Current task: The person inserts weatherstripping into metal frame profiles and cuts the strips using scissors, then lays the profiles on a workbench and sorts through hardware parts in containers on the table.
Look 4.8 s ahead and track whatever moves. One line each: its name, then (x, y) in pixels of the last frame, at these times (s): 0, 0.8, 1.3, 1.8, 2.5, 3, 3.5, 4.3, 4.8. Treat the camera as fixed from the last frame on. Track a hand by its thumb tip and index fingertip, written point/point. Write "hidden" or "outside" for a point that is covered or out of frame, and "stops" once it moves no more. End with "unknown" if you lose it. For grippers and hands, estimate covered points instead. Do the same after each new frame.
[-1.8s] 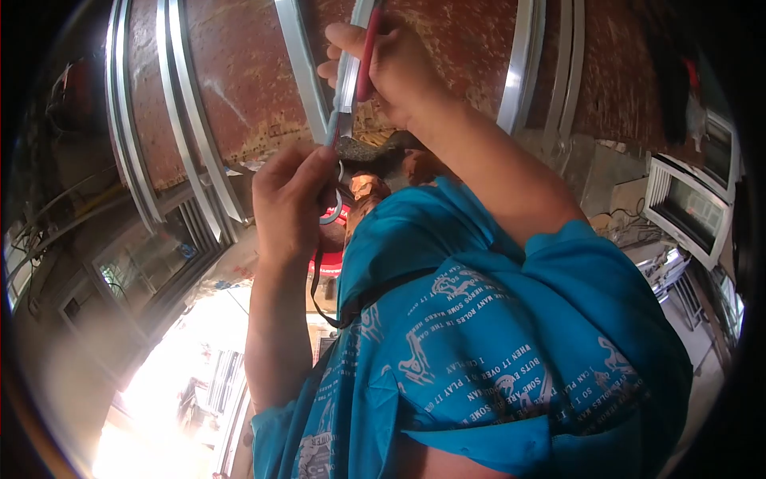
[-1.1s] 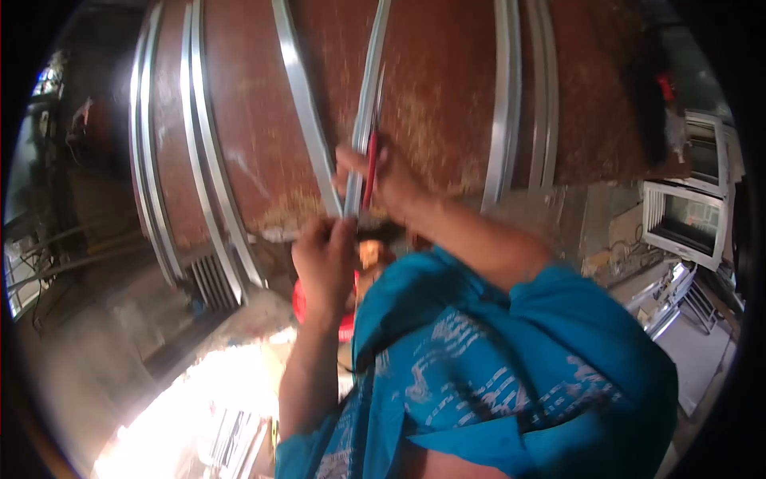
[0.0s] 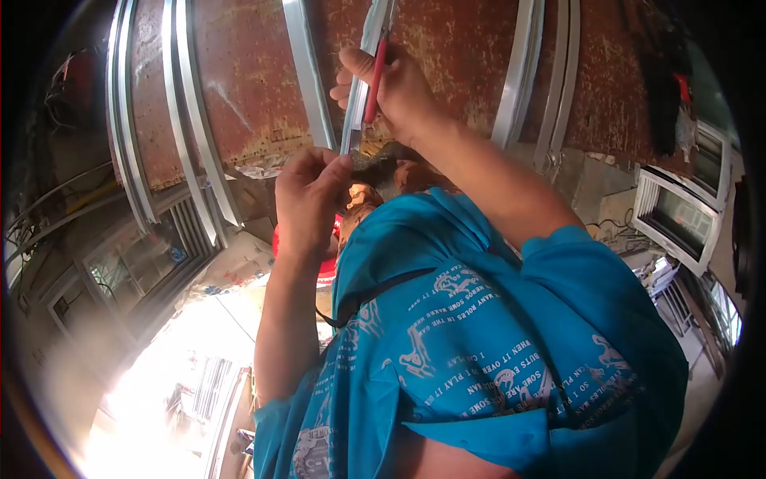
red-handled scissors: (381, 60) (380, 54) (377, 60) (386, 59) (375, 75) (371, 80) (373, 70) (368, 90) (386, 40)
grey weatherstrip: (346, 144) (339, 156) (340, 148) (346, 159) (347, 148) (342, 152) (338, 162) (345, 155) (407, 190)
aluminium frame profile: (366, 54) (364, 67) (361, 69) outside (361, 83) (356, 85) (363, 48) (361, 28) outside
left hand: (342, 154)/(343, 168) (336, 172)/(341, 184) (336, 158)/(340, 174) (343, 171)/(347, 184) (347, 158)/(351, 174) (341, 157)/(345, 177) (336, 175)/(340, 187) (341, 160)/(344, 169) (305, 303)/(308, 300)
right hand: (343, 54)/(348, 60) (339, 50)/(347, 54) (341, 49)/(346, 65) (343, 59)/(355, 67) (334, 78)/(344, 82) (330, 80)/(338, 84) (332, 73)/(344, 82) (328, 84)/(336, 108) outside

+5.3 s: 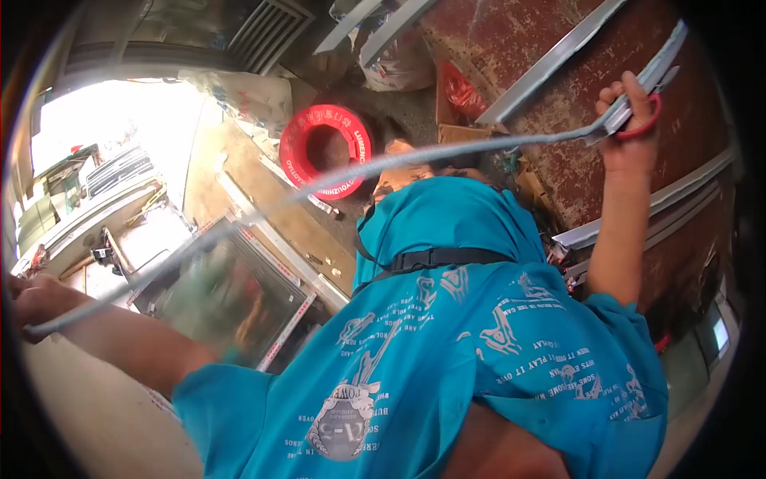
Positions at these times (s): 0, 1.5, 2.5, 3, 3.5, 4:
red-handled scissors: (646, 108) (616, 138) (608, 140) (603, 139) (602, 140) (589, 139)
grey weatherstrip: (311, 189) (559, 154) (556, 145) (536, 151) (547, 154) (523, 179)
aluminium frame profile: (652, 72) (613, 129) (673, 103) (667, 102) (666, 102) (660, 100)
right hand: (624, 78)/(623, 83) (616, 114)/(602, 116) (609, 117)/(587, 121) (606, 122)/(578, 123) (606, 124)/(580, 123) (591, 120)/(569, 121)

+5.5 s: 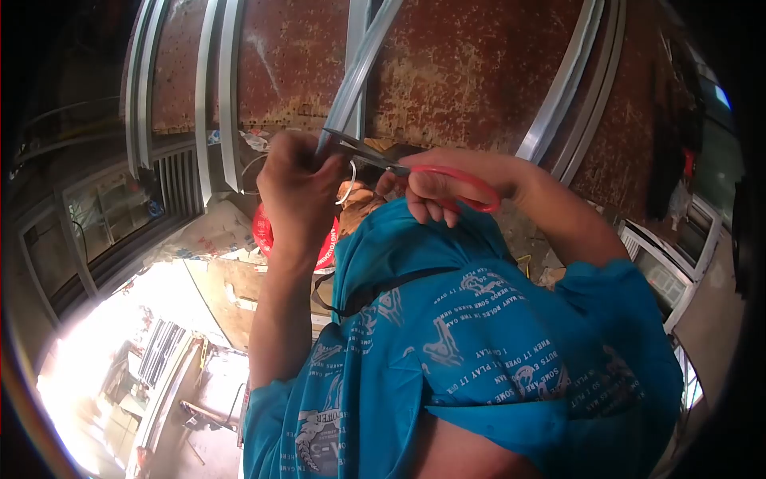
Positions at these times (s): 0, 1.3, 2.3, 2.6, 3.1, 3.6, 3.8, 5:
red-handled scissors: (413, 171) (476, 64) (331, 23) (358, 41) (416, 50) (268, 71) (208, 64) (215, 123)
grey weatherstrip: (347, 182) (363, 154) (237, 199) (240, 167) (256, 150) (167, 180) (173, 198) hidden
aluminium frame profile: (361, 66) (433, 85) outside outside outside (394, 34) stops
aluminium frame profile: (358, 36) (358, 36) (358, 36) outside outside (403, 37) stops
pair of aluminium profiles: (217, 96) (217, 96) (217, 96) (182, 2) outside (292, 37) stops
pair of aluminium profiles: (138, 84) (138, 84) (138, 84) (138, 84) (138, 84) (78, 82) (73, 85) (110, 126)
left hand: (334, 152)/(323, 151) (418, 184)/(394, 122) (216, 164)/(184, 160) (236, 144)/(211, 121) (270, 104)/(254, 86) (144, 150)/(131, 143) (151, 148)/(142, 136) (197, 153)/(196, 135)
right hand: (414, 175)/(405, 206) (450, 17)/(431, 33) (315, 40)/(339, 7) (351, 43)/(377, 16) (417, 49)/(443, 36) (263, 65)/(276, 29) (205, 83)/(210, 42) (196, 142)/(225, 113)

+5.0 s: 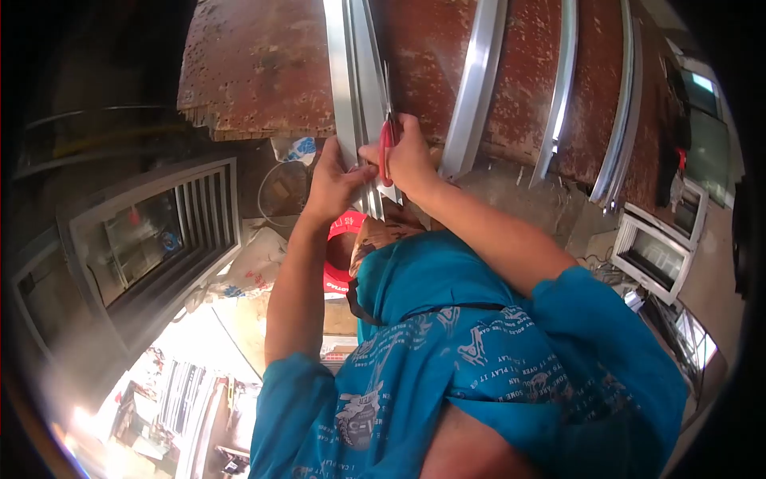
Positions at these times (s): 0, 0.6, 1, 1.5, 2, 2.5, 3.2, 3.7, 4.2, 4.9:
red-handled scissors: (388, 132) (421, 108) (450, 93) (461, 109) (499, 142) (544, 143) (523, 144) (516, 136) (516, 131) (515, 118)
grey weatherstrip: hidden hidden (354, 161) (330, 213) (408, 232) (504, 256) (489, 222) (485, 213) (484, 208) (467, 210)
pair of aluminium profiles: (342, 84) (380, 44) outside (426, 121) stops
aluminium frame profile: (375, 90) (397, 68) (428, 35) (444, 67) (482, 114) (522, 143) (502, 143) (495, 135) (496, 129) (501, 108)
aluminium frame profile: (363, 90) (382, 65) (414, 31) (420, 88) stops
left hand: (372, 166)/(358, 143) (374, 134)/(367, 106) (336, 125)/(324, 108) (285, 151)/(257, 149) (480, 208)/(468, 203) (474, 243)/(483, 227) (496, 228)/(485, 234) (491, 215)/(479, 225) (485, 208)/(477, 215) (476, 236)/(467, 239)
right hand: (363, 151)/(394, 123) (391, 123)/(413, 98) (414, 111)/(430, 81) (441, 126)/(441, 103) (494, 162)/(465, 123) (537, 164)/(501, 127) (501, 161)/(490, 134) (493, 155)/(487, 128) (496, 148)/(486, 119) (501, 142)/(490, 111)

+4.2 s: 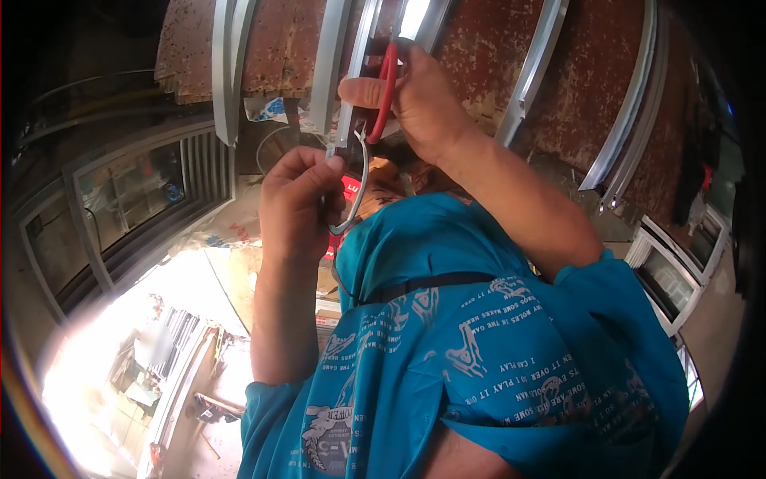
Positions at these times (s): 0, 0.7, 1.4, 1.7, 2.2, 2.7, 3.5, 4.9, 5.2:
red-handled scissors: (390, 66) (399, 54) (390, 60) (376, 76) (385, 63) (395, 67) (377, 90) (379, 77) (363, 95)
grey weatherstrip: (335, 158) (341, 163) (344, 161) (346, 149) (344, 159) (347, 181) (330, 190) (329, 191) (326, 178)
aluminium frame profile: (358, 66) (375, 44) outside (377, 19) outside outside outside outside outside
left hand: (333, 158)/(327, 166) (340, 193)/(345, 198) (335, 181)/(350, 191) (344, 172)/(353, 187) (328, 180)/(350, 195) (326, 195)/(356, 195) (311, 212)/(320, 235) (306, 217)/(325, 233) (317, 196)/(331, 216)
right hand: (346, 87)/(354, 59) (354, 79)/(377, 51) (357, 83)/(379, 61) (353, 101)/(370, 74) (356, 86)/(374, 62) (365, 87)/(378, 70) (347, 114)/(362, 85) (345, 97)/(360, 76) (330, 122)/(343, 98)

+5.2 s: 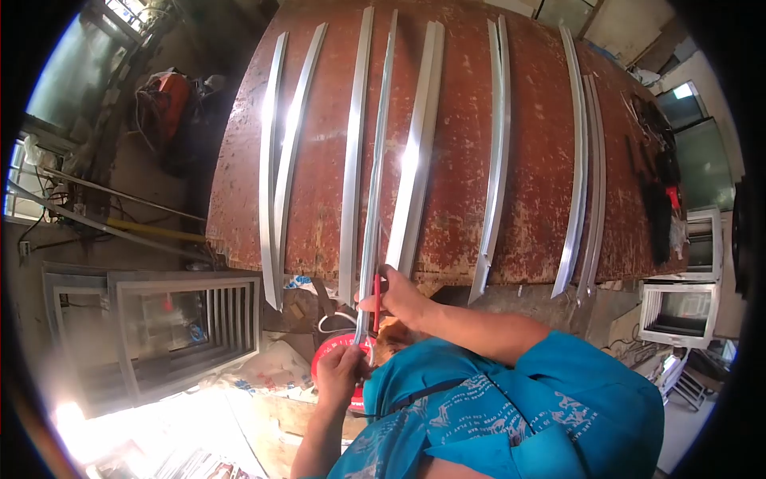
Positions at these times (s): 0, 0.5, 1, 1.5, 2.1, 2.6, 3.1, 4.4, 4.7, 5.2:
red-handled scissors: (377, 283) (374, 286) (375, 282) (372, 284) (373, 320) (378, 337) (359, 334) (368, 260) (359, 257) (385, 269)
grey weatherstrip: (359, 335) (357, 338) (355, 334) (355, 333) (323, 327) (316, 331) (325, 329) (367, 351) (331, 333) (360, 318)
aluminium frame profile: (378, 162) (376, 164) (375, 162) (375, 164) (329, 271) (323, 279) (330, 278) (343, 224) (304, 181) (297, 193)
aluminium frame profile: (354, 153) (354, 153) (354, 153) (354, 153) (354, 153) (354, 153) (354, 153) (354, 153) (354, 153) (351, 193)
left hand: (354, 347)/(364, 359) (353, 348)/(361, 358) (353, 341)/(359, 348) (352, 341)/(354, 351) (334, 331)/(321, 336) (327, 332)/(315, 337) (334, 336)/(328, 343) (361, 347)/(357, 312) (310, 294)/(302, 281) (356, 292)/(344, 291)
right hand: (360, 302)/(365, 284) (358, 306)/(362, 283) (355, 306)/(364, 282) (354, 305)/(366, 286) (373, 338)/(353, 323) (381, 346)/(377, 350) (358, 338)/(374, 353) (338, 273)/(348, 242) (339, 272)/(349, 253) (368, 278)/(381, 272)

